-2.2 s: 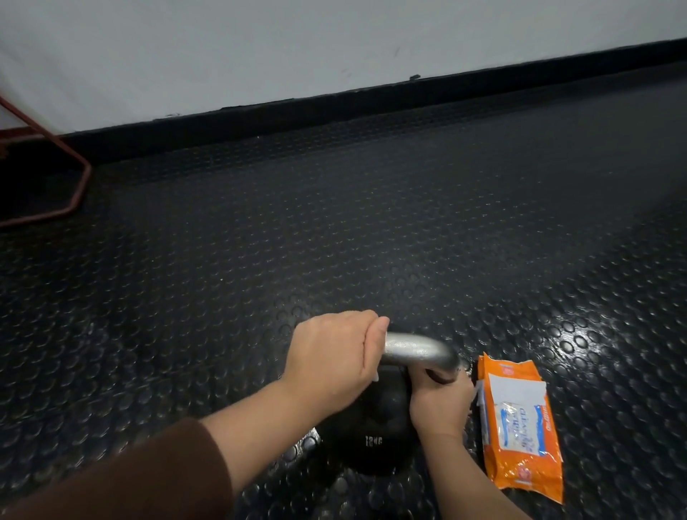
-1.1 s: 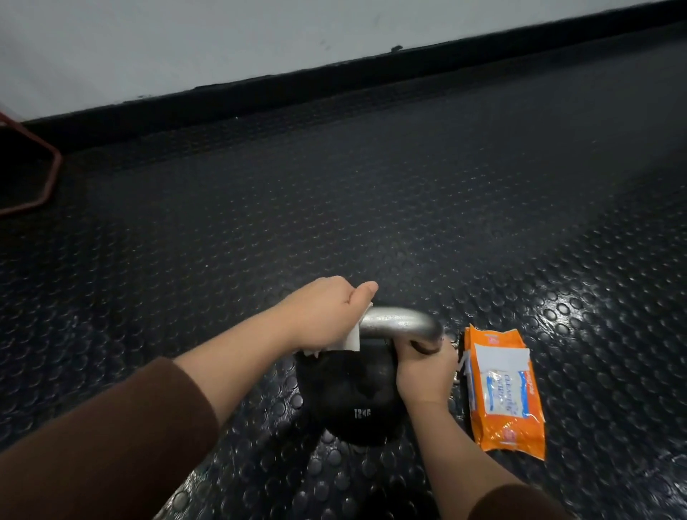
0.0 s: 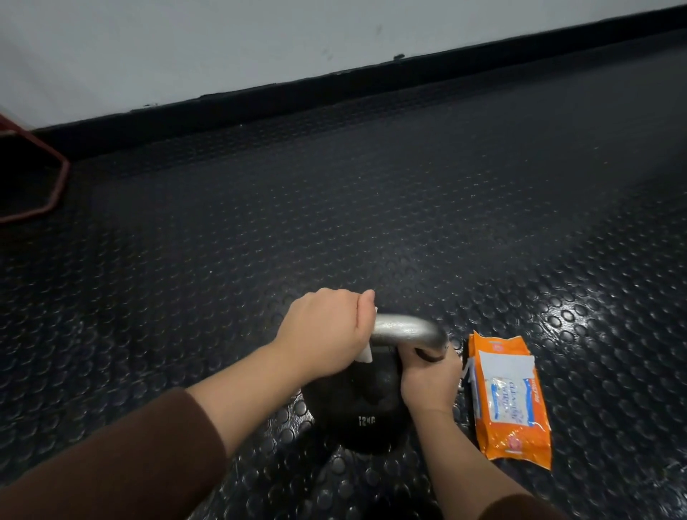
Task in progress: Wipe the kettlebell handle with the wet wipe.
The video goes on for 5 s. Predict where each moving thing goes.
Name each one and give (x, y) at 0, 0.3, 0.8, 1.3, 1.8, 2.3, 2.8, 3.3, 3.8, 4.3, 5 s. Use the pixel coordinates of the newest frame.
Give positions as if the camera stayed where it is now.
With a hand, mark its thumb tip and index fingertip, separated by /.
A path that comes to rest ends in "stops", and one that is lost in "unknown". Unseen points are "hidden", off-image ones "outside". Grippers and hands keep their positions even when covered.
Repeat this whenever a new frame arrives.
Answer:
white wet wipe: (364, 352) (338, 343) (369, 354) (375, 356) (373, 355) (356, 348) (349, 347) (347, 334) (358, 353) (350, 331) (351, 331)
left hand: (371, 287)/(351, 335) (373, 289)/(348, 318) (374, 291)/(355, 332) (381, 295)/(363, 331) (381, 291)/(357, 332) (384, 281)/(357, 316) (378, 289)/(356, 322) (377, 335)/(355, 356) (382, 282)/(359, 320) (383, 360)/(364, 347) (394, 313)/(383, 328)

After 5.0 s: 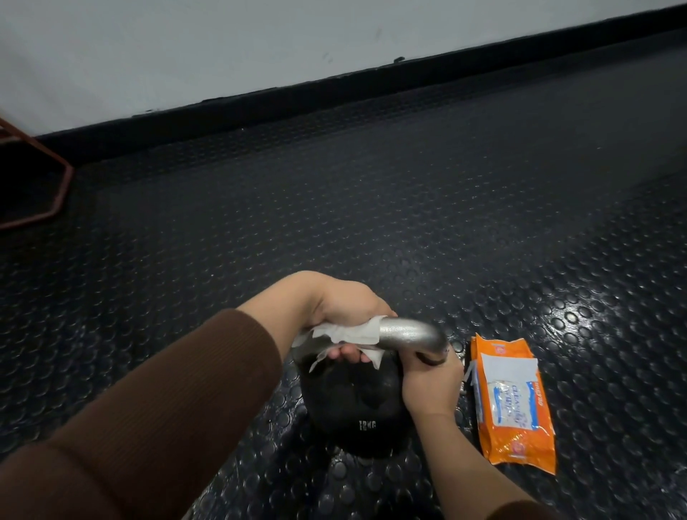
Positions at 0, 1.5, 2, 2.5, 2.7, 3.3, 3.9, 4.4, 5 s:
white wet wipe: (351, 335) (379, 362) (352, 334) (357, 345) (354, 335) (380, 357) (355, 332) (383, 355) (360, 336)
left hand: (394, 316)/(383, 331) (392, 294)/(364, 335) (388, 342)/(353, 362) (394, 297)/(368, 336) (394, 332)/(378, 344) (398, 288)/(366, 329) (408, 341)/(389, 350) (402, 289)/(370, 331) (406, 313)/(373, 351)

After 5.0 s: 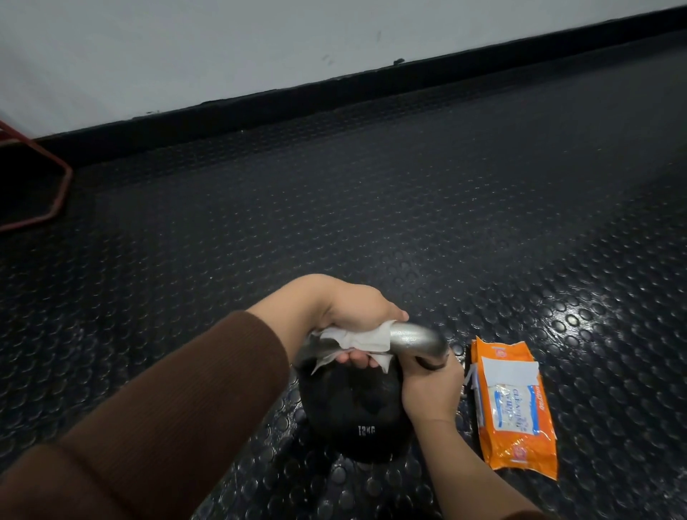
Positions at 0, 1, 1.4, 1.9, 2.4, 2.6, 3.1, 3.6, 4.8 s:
white wet wipe: (359, 340) (416, 325) (377, 337) (377, 337) (377, 337) (377, 337) (336, 340) (353, 345) (353, 344)
left hand: (405, 317)/(372, 355) (455, 327)/(415, 257) (348, 390)/(313, 284) (338, 352)/(324, 346) (343, 345)/(316, 339) (338, 343)/(296, 358) (346, 348)/(330, 344) (340, 349)/(325, 345) (324, 344)/(313, 349)
right hand: (397, 342)/(407, 345) (405, 345)/(406, 346) (401, 352)/(405, 345) (403, 351)/(410, 347) (436, 387)/(434, 365) (483, 334)/(470, 337) (327, 313)/(350, 313) (339, 302)/(364, 327) (356, 307)/(369, 317)

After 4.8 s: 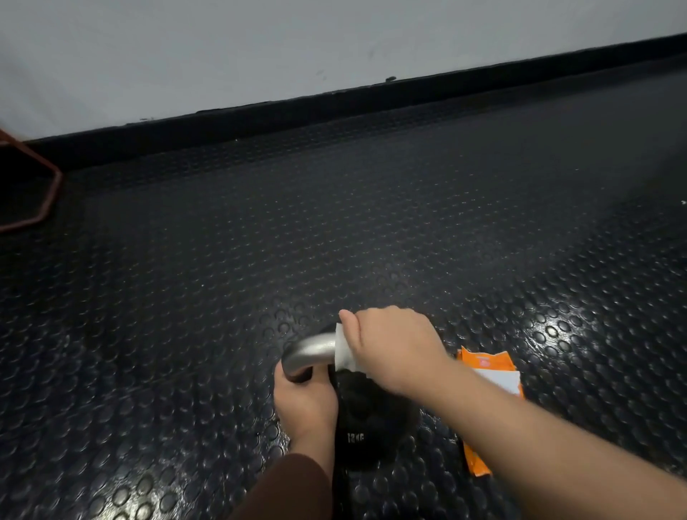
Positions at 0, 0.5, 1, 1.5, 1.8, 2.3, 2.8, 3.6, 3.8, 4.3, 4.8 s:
white wet wipe: (345, 353) (370, 359) (346, 354) (344, 356) (368, 360) (357, 352) (372, 356) (369, 357) (346, 349) (348, 349) (369, 357)
right hand: (349, 318)/(361, 328) (341, 306)/(371, 333) (348, 308)/(368, 334) (346, 322)/(357, 336) (355, 311)/(375, 338) (353, 305)/(369, 344) (348, 310)/(367, 349) (342, 305)/(375, 333) (344, 313)/(360, 340) (349, 308)/(364, 340) (346, 307)/(378, 334)

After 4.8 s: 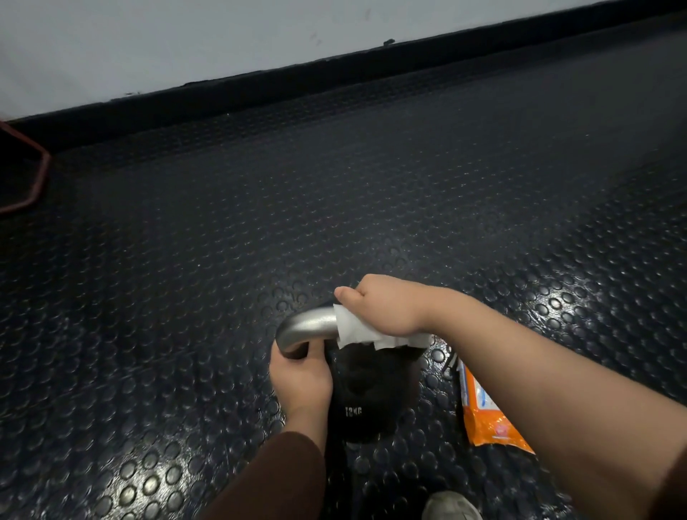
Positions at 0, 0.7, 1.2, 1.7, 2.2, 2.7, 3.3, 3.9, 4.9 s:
white wet wipe: (365, 331) (364, 331) (350, 328) (350, 324) (367, 330) (365, 327) (354, 324) (349, 323) (358, 321)
right hand: (339, 281)/(373, 307) (338, 279)/(375, 306) (346, 280)/(368, 322) (350, 284)/(366, 318) (344, 282)/(383, 306) (361, 280)/(383, 321) (353, 279)/(367, 319) (346, 281)/(362, 317) (359, 347)/(361, 329)

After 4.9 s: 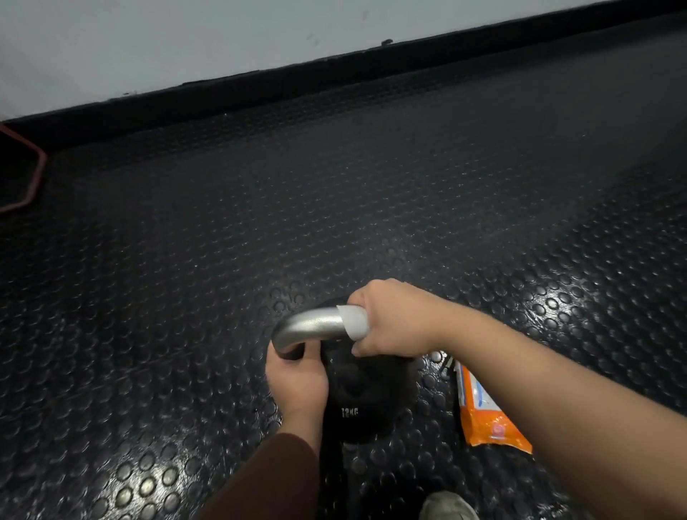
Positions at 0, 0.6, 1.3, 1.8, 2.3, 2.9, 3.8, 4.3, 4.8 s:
right hand: (354, 347)/(357, 329) (356, 347)/(357, 330) (358, 352)/(359, 332) (357, 330)/(358, 318) (354, 323)/(358, 310) (356, 327)/(359, 313) (356, 325)/(359, 310) (351, 346)/(361, 328) (363, 360)/(364, 337)

